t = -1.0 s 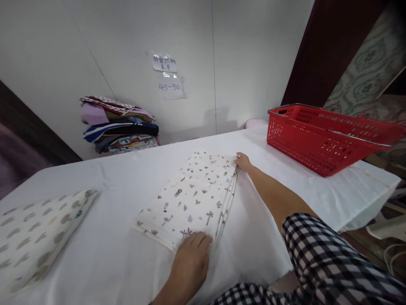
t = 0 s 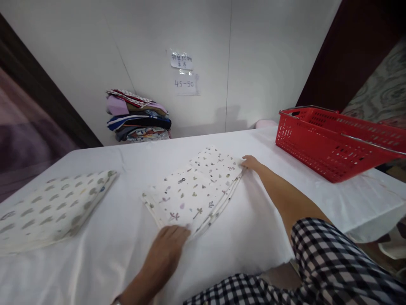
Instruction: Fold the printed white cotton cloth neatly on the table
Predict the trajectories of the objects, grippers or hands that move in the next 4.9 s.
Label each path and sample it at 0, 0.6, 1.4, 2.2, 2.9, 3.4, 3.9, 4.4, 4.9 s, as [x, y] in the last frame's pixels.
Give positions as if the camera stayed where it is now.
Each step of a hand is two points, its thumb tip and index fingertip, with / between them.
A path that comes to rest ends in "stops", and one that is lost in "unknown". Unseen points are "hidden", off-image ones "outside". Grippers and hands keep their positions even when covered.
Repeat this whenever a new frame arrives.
white cloth with small printed motifs: [197, 190] [193, 196] [191, 166] [195, 181] stops
left hand: [175, 242]/[190, 234] [142, 230]/[134, 224] [123, 150]/[125, 150] [147, 205]/[142, 197] [188, 205]/[190, 201] [189, 198]/[191, 197] [194, 203]/[197, 198] [193, 199]/[194, 200] [200, 202]/[205, 203]
right hand: [242, 166]/[241, 160] [246, 186]/[248, 184] [246, 144]/[244, 138] [246, 182]/[246, 177] [217, 197]/[213, 193] [214, 191]/[210, 190] [216, 198]/[208, 196] [215, 197]/[208, 194] [214, 193]/[209, 192]

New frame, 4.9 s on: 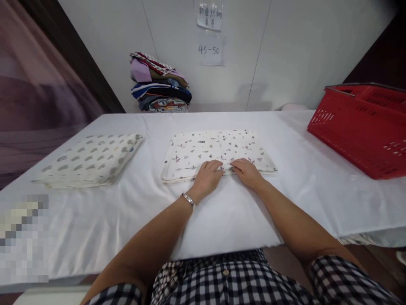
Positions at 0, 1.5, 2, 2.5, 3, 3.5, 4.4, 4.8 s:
white cloth with small printed motifs: [217, 152] [213, 153] [212, 153] [209, 154] [209, 155] stops
left hand: [219, 173]/[223, 175] [224, 170]/[226, 172] [222, 173]/[229, 168] [220, 172]/[229, 169] stops
right hand: [233, 168]/[228, 166] [239, 169]/[237, 172] [240, 172]/[238, 176] [277, 164]/[275, 160] [275, 164]/[275, 169] [273, 166]/[274, 169] [268, 170]/[276, 173] [272, 164]/[278, 167]

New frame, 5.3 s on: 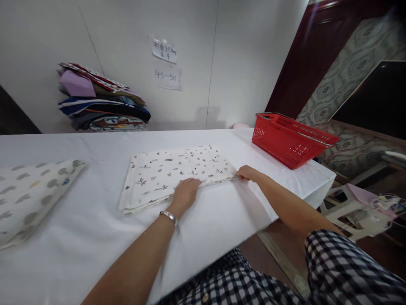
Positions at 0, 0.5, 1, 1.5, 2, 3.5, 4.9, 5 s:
white cloth with small printed motifs: [177, 174] [180, 173] [192, 171] [193, 172] [194, 175] [193, 174] [189, 172] [190, 172]
left hand: [195, 186]/[202, 184] [195, 189]/[202, 185] [196, 192]/[203, 188] [184, 194]/[188, 189] [134, 213]/[134, 218] [132, 203]/[131, 203] [126, 210]/[120, 207] [134, 204]/[129, 198]

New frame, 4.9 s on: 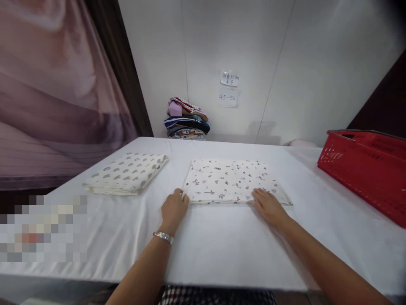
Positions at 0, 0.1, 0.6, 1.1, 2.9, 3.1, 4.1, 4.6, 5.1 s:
white cloth with small printed motifs: [233, 180] [233, 180] [232, 180] [226, 184] [245, 175] [250, 176] [251, 175] [248, 181] [250, 183]
left hand: [183, 196]/[180, 192] [189, 193]/[186, 187] [209, 192]/[205, 182] [209, 174]/[204, 167] [210, 162]/[209, 160] [211, 166]/[210, 166] [208, 179]/[213, 174] [206, 189]/[209, 183] [206, 189]/[209, 185]
right hand: [253, 201]/[250, 193] [246, 197]/[244, 188] [239, 188]/[238, 180] [247, 170]/[249, 165] unknown

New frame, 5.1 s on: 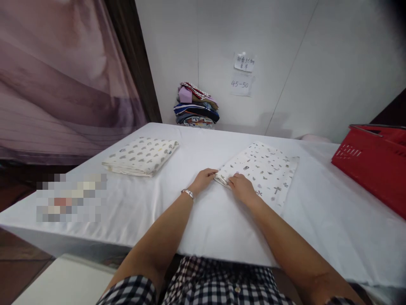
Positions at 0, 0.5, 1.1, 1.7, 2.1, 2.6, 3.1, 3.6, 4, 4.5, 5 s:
left hand: [216, 175]/[219, 172] [214, 174]/[217, 175] [212, 181]/[218, 173] [215, 178]/[216, 178] [213, 178]/[213, 179] [217, 180]/[221, 177] [218, 179]/[221, 177] [220, 177]/[221, 179] [216, 179]/[217, 180] stops
right hand: [230, 181]/[230, 185] [230, 180]/[229, 183] [226, 185]/[226, 184] [228, 181]/[226, 182] [227, 183]/[224, 185] [229, 183]/[226, 185] [228, 183]/[226, 184] [228, 184]/[227, 184] [229, 181]/[227, 182] [229, 182]/[226, 182] [222, 178]/[221, 179]

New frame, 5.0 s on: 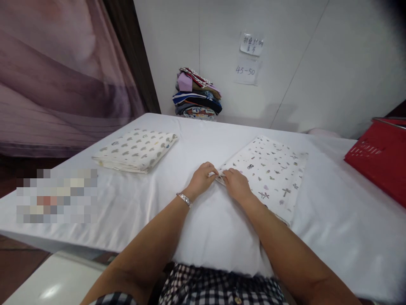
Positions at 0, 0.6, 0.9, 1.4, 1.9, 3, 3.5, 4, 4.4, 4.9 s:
left hand: [217, 175]/[218, 176] [219, 176]/[222, 178] [220, 176]/[220, 177] [218, 177]/[217, 177] [214, 176]/[216, 176] [215, 176]/[220, 177] [217, 176]/[221, 176] [238, 191]/[244, 188] [265, 211]/[271, 205] [279, 213]/[278, 213]
right hand: [224, 176]/[223, 177] [225, 174]/[223, 176] [225, 174]/[224, 177] [225, 175]/[223, 177] [221, 181]/[222, 179] [226, 181]/[223, 179] [275, 215]/[267, 204] [291, 225]/[284, 215] [297, 222]/[290, 214] [293, 222]/[292, 224]

